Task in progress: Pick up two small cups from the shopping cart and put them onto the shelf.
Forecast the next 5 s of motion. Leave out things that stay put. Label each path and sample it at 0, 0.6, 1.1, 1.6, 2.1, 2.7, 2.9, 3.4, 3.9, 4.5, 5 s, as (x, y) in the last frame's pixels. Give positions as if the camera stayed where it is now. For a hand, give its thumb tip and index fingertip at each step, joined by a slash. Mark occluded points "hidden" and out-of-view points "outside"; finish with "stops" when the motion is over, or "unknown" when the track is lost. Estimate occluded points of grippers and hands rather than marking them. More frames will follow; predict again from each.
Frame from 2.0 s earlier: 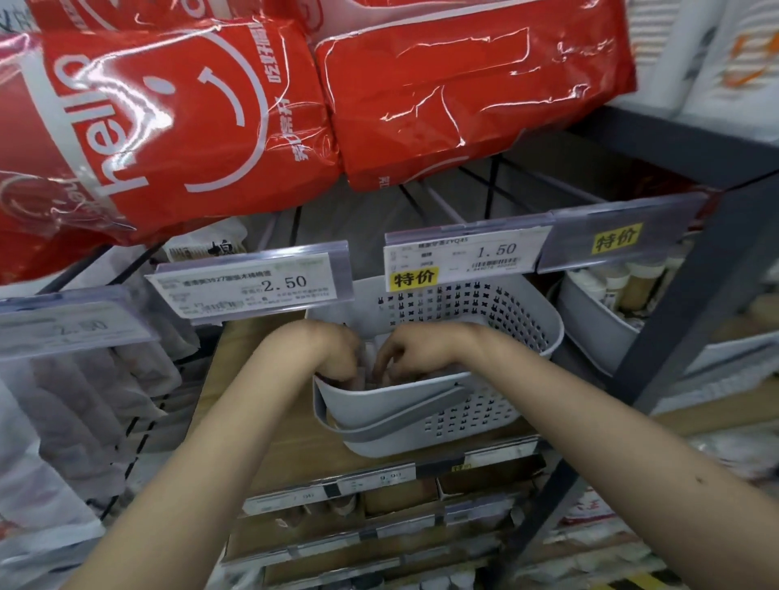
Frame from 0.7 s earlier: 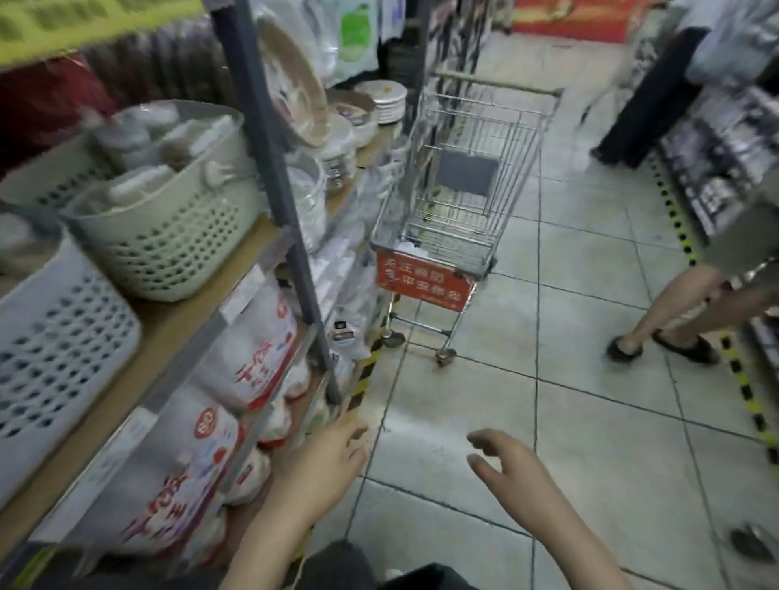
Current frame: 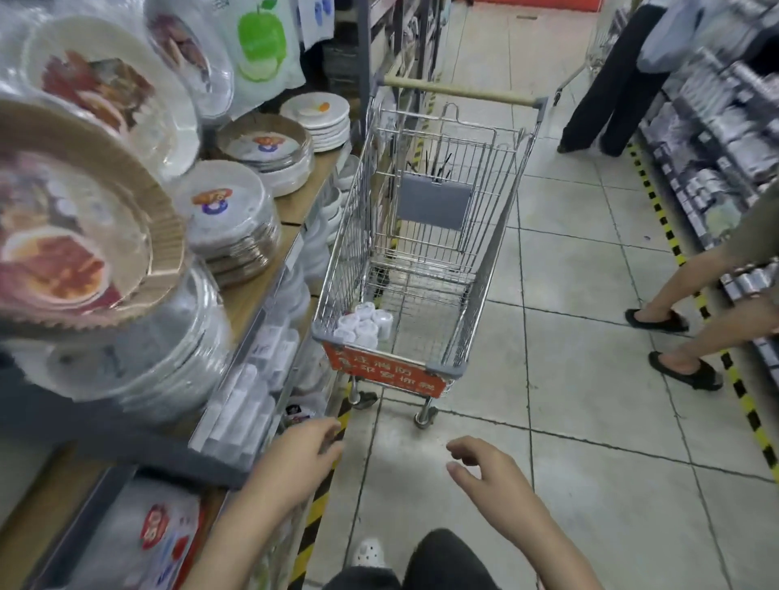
small white lidded cup: (364, 311) (364, 311) (364, 311) (367, 309) (369, 310) (388, 234) (394, 207) (360, 194) (294, 440) hidden hidden
small white lidded cup: (382, 321) (382, 321) (382, 321) (381, 320) (391, 320) (420, 254) (428, 229) (404, 197) (343, 341) outside hidden
left hand: (347, 428)/(349, 406) (369, 315)/(369, 308) (364, 302)/(364, 297) (364, 311)/(361, 301) (374, 311)/(367, 300) (396, 240)/(390, 225) (399, 209)/(391, 198) (367, 184)/(348, 193) (266, 424)/(263, 429) unknown
right hand: (451, 455)/(445, 437) (442, 314)/(436, 312) (399, 310)/(401, 303) (378, 330)/(386, 310) (387, 323)/(391, 314) (410, 253)/(416, 245) (420, 230)/(425, 221) (404, 189)/(395, 187) (336, 337)/(320, 341) unknown

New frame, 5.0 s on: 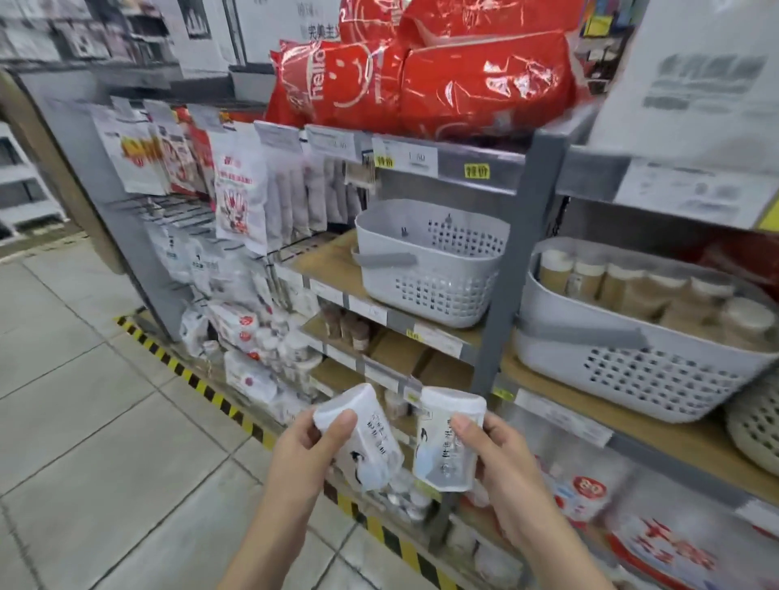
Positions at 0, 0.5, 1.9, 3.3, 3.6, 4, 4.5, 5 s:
small white lidded cup: (362, 437) (331, 261) (445, 234) (415, 200) hidden hidden hidden hidden
small white lidded cup: (447, 439) (412, 276) (476, 242) (479, 240) (479, 240) hidden hidden hidden
left hand: (350, 404)/(353, 398) (326, 235)/(339, 244) (459, 228)/(464, 215) (407, 234)/(423, 220) (521, 365)/(555, 359) outside outside outside
right hand: (443, 415)/(436, 402) (409, 246)/(409, 247) (474, 227)/(482, 217) (430, 265)/(444, 249) (556, 448)/(583, 438) outside outside unknown

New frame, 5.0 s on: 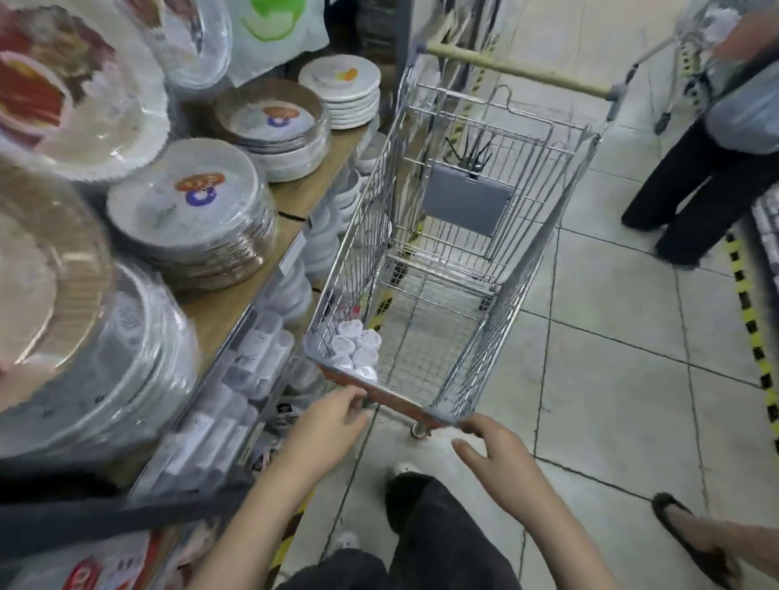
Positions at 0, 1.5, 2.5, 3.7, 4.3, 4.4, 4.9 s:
small white lidded cup: (349, 330) (357, 316) (367, 305) outside hidden hidden hidden
small white lidded cup: (368, 341) (369, 332) (398, 314) (281, 412) hidden hidden hidden
left hand: (371, 404)/(369, 385) (352, 331)/(354, 313) (375, 318)/(363, 303) (130, 582)/(143, 516) unknown
right hand: (454, 433)/(450, 420) (368, 341)/(370, 327) (396, 329)/(404, 310) (252, 428)/(242, 401) unknown

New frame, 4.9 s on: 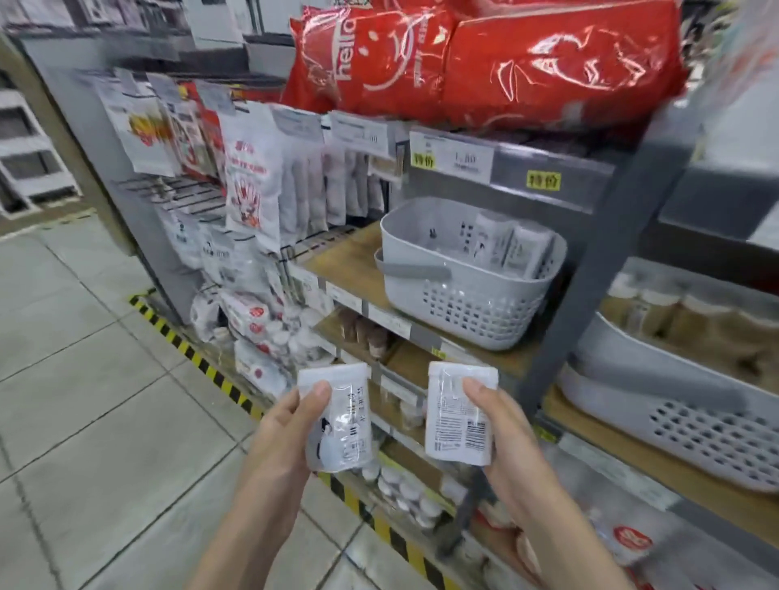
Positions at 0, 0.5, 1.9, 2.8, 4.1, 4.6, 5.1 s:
small white lidded cup: (337, 417) (354, 254) (462, 243) (471, 241) (458, 212) hidden hidden
small white lidded cup: (461, 414) (466, 284) (507, 264) (515, 261) (487, 225) hidden hidden
left hand: (335, 388)/(343, 376) (358, 233)/(368, 237) (463, 261)/(473, 237) (468, 260)/(477, 233) (463, 266)/(488, 248) outside outside
right hand: (459, 386)/(442, 375) (474, 258)/(466, 256) (506, 266)/(527, 239) (513, 268)/(539, 243) (513, 319)/(526, 312) outside outside

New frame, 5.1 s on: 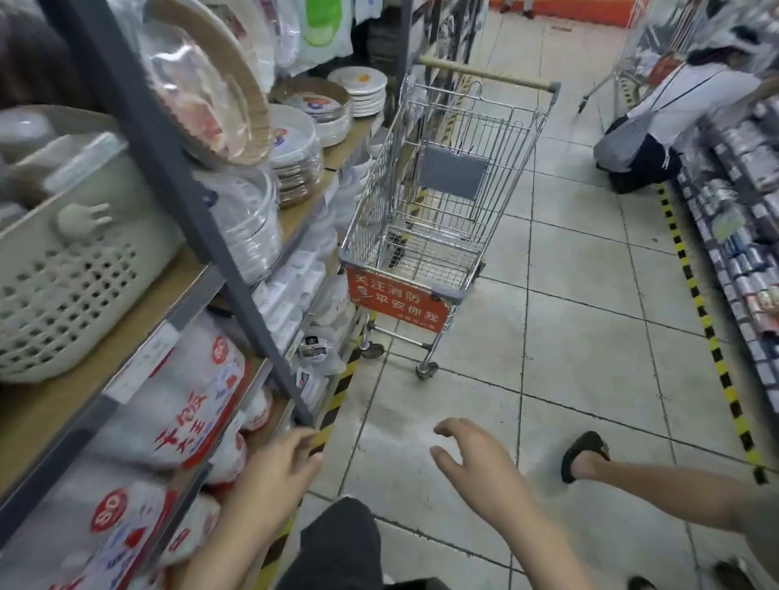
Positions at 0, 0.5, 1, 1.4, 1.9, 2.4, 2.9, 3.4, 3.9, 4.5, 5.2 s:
small white lidded cup: hidden (363, 274) (363, 274) (363, 274) (369, 271) (374, 267) (380, 264) (392, 197) (357, 151) (288, 452) hidden
small white lidded cup: hidden (381, 281) (381, 281) (381, 281) (380, 282) (395, 276) (407, 258) (418, 202) (389, 158) (304, 334) outside
left hand: (324, 451)/(321, 426) (361, 299)/(355, 292) (383, 233)/(381, 233) (373, 240)/(374, 241) (362, 269)/(367, 261) (364, 278)/(364, 268) (384, 263)/(375, 257) (396, 197)/(382, 191) (350, 142)/(348, 141) (248, 410)/(207, 459) unknown
right hand: (431, 431)/(429, 413) (459, 304)/(457, 298) (440, 248)/(436, 247) (407, 261)/(401, 257) (394, 289)/(377, 272) (400, 282)/(394, 273) (409, 267)/(406, 256) (421, 212)/(419, 199) (386, 156)/(378, 145) (279, 334)/(256, 344) unknown

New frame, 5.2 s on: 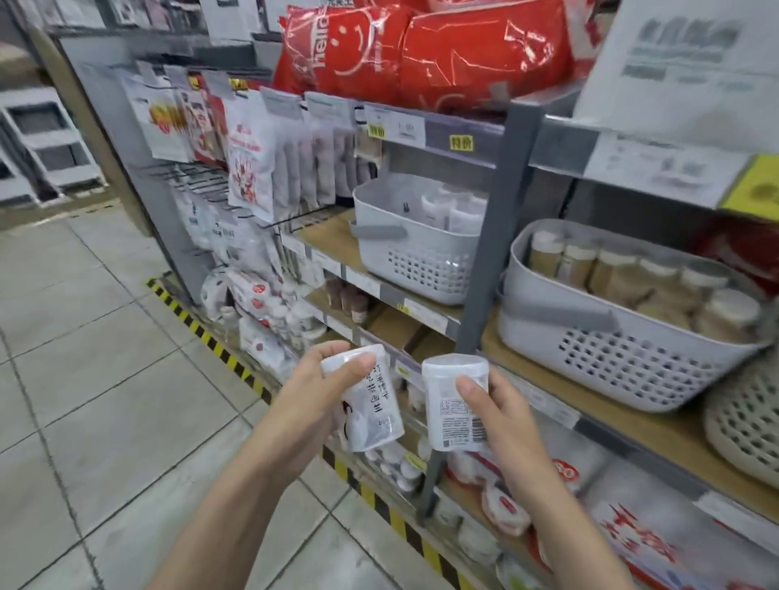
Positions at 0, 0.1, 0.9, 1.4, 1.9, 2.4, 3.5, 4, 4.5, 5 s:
small white lidded cup: (365, 398) (350, 340) (367, 180) (392, 179) (413, 206) (416, 215) (399, 191) hidden hidden hidden
small white lidded cup: (456, 403) (432, 344) (416, 196) (434, 190) (443, 214) (444, 218) (428, 199) hidden hidden hidden
left hand: (379, 351)/(358, 342) (362, 313)/(346, 302) (375, 164)/(375, 159) (404, 185)/(400, 160) (417, 221)/(425, 200) (422, 219)/(424, 211) (407, 246)/(425, 246) outside outside outside
right hand: (447, 372)/(442, 359) (428, 325)/(427, 314) (413, 191)/(438, 174) (436, 185)/(454, 169) (445, 223)/(461, 196) (444, 218)/(464, 210) (432, 305)/(446, 296) outside outside unknown

